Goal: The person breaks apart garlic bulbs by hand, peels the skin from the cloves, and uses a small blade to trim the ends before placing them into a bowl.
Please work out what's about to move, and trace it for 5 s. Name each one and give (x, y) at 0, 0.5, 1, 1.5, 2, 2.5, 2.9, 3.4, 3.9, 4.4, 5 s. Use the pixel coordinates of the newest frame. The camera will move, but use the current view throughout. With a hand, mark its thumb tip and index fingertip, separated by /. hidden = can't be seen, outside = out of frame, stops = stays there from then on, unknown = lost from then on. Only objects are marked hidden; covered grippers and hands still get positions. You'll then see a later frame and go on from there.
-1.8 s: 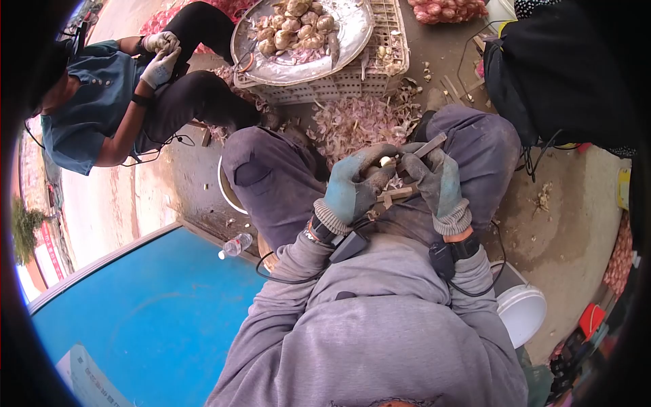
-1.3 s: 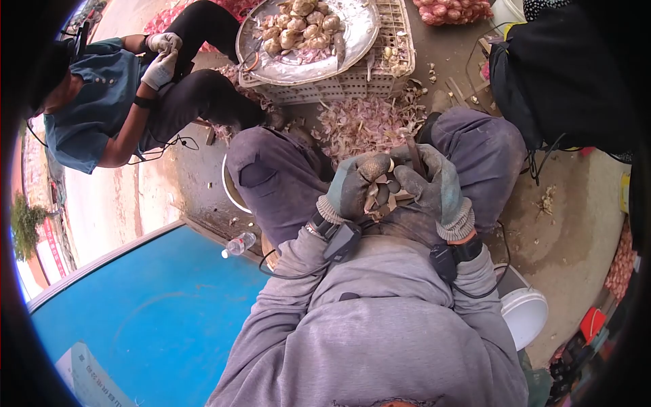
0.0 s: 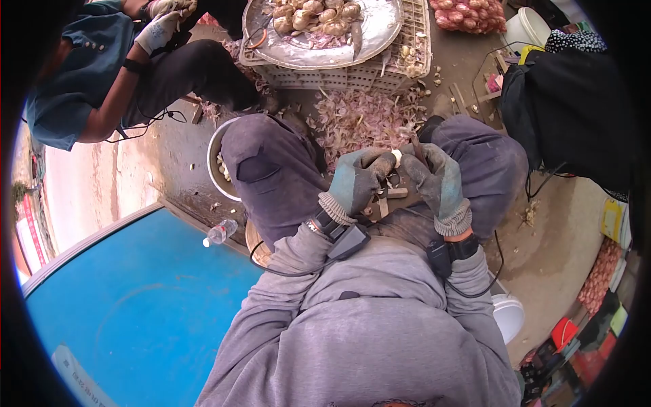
small flat metal blade: (417, 147) (419, 153) (424, 154) (424, 156) (429, 145) hidden hidden hidden hidden hidden (437, 182)
garlic clove: (397, 158) (400, 159) (401, 157) (399, 157) (393, 154) (395, 133) (373, 99) hidden hidden hidden hidden
handful of unpeeled garlic cloves: hidden hidden hidden hidden (371, 194) (372, 180) (380, 177) (367, 171) (366, 165) (374, 177) hidden
left hand: (392, 161)/(396, 161) (394, 160)/(404, 154) (398, 163)/(403, 159) (393, 160)/(398, 154) (381, 153)/(399, 152) (376, 144)/(392, 154) (379, 154)/(392, 155) (367, 149)/(377, 147) (348, 136)/(376, 137) (360, 138)/(393, 147) (411, 179)/(414, 161)
right hand: (406, 159)/(404, 148) (407, 160)/(402, 153) (411, 161)/(406, 158) (409, 162)/(406, 159) (413, 151)/(410, 144) (398, 131)/(398, 128) (373, 95)/(373, 96) (305, 96)/(305, 95) (380, 183)/(376, 159) (378, 199)/(374, 180) (429, 173)/(418, 173)

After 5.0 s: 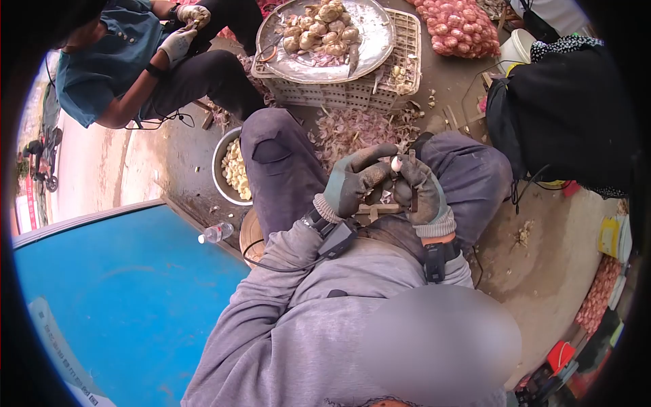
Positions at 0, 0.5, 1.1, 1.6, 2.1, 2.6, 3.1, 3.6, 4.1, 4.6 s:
small flat metal blade: (413, 173) (411, 159) (402, 156) (406, 152) (417, 151) (414, 148) (418, 152) (430, 157) (426, 158) (423, 158)
garlic clove: (396, 164) (395, 165) (383, 160) (383, 160) (381, 157) (383, 162) (388, 167) stops
right hand: (405, 164)/(396, 166) (402, 164)/(397, 164) (397, 159)/(391, 166) (428, 130)/(404, 127) (410, 152)/(403, 145) (403, 151)/(398, 146) (412, 151)/(405, 147) (429, 154)/(415, 147) (418, 157)/(409, 151) (418, 157)/(408, 155)

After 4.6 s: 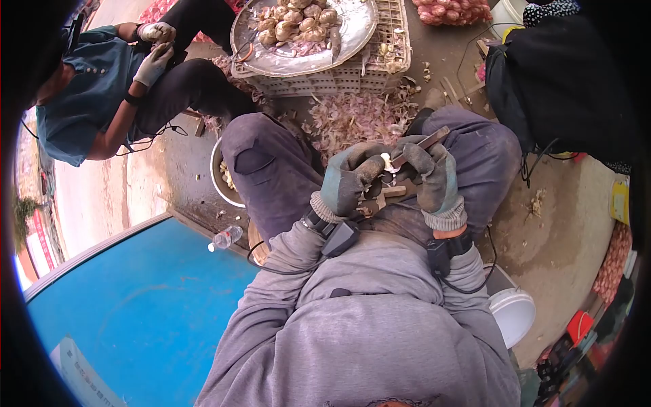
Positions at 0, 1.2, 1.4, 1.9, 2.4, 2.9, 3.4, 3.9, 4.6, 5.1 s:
small flat metal blade: (421, 147) (427, 147) (423, 147) (406, 150) (389, 157) (382, 159) (372, 154) (373, 175) (362, 167) (400, 140)
garlic clove: (387, 160) (394, 169) (372, 155) (240, 149) hidden hidden hidden hidden hidden hidden
garlic clove: hidden hidden hidden hidden hidden hidden (263, 182) (339, 181) (344, 183) (372, 164)
handful of unpeeled garlic cloves: hidden hidden (351, 184) (245, 188) (217, 194) (226, 177) (248, 163) (335, 157) (342, 156) (346, 173)
left hand: (379, 158)/(387, 152) (387, 170)/(393, 165) (366, 155)/(383, 156) (234, 160)/(250, 145) (199, 185)/(210, 175) (207, 171)/(220, 156) (220, 148)/(242, 120) (324, 137)/(345, 117) (329, 139)/(348, 124) (337, 147)/(358, 138)
right hand: (414, 147)/(404, 144) (414, 149)/(408, 144) (410, 149)/(405, 146) (394, 153)/(392, 150) (375, 163)/(377, 158) (371, 164)/(372, 162) (357, 172)/(347, 163) (348, 191)/(349, 173) (344, 186)/(350, 180) (382, 159)/(386, 157)

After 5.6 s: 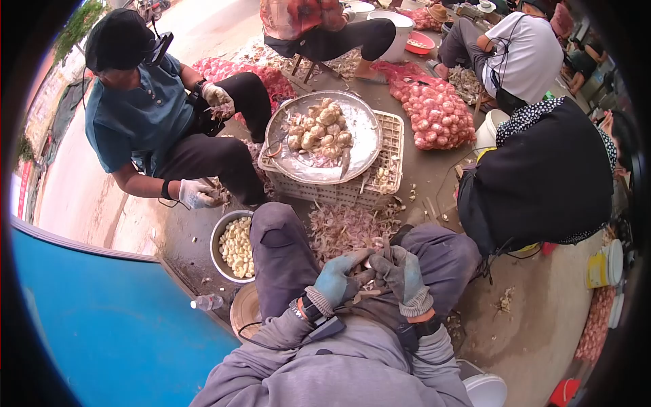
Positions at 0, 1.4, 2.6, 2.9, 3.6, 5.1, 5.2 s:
small flat metal blade: (388, 251) (399, 241) (403, 248) (411, 248) (404, 255) stops
right hand: (375, 258)/(374, 261) (393, 243)/(383, 239) (392, 251)/(384, 248) (400, 252)/(391, 249) (391, 259)/(384, 254) stops

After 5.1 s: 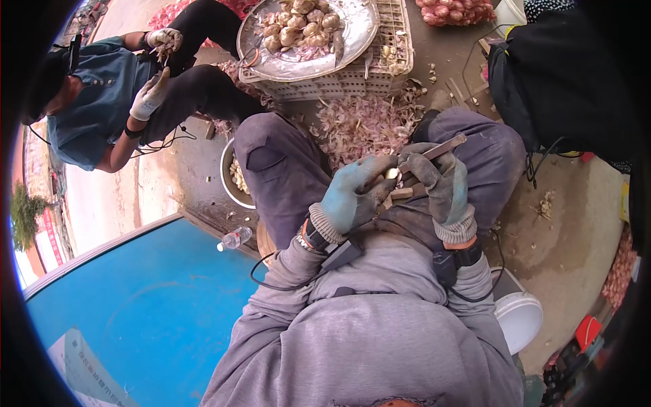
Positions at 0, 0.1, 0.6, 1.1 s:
small flat metal blade: (433, 154) (434, 152) (429, 150) (419, 154)
garlic clove: (392, 174) (392, 173) (371, 161) (369, 160)
left hand: (391, 184)/(396, 160) (390, 181)/(394, 160) (372, 169)/(376, 157) (370, 174)/(369, 154)
right hand: (413, 158)/(405, 154) (416, 157)/(405, 155) (411, 155)/(402, 154) (399, 169)/(391, 158)

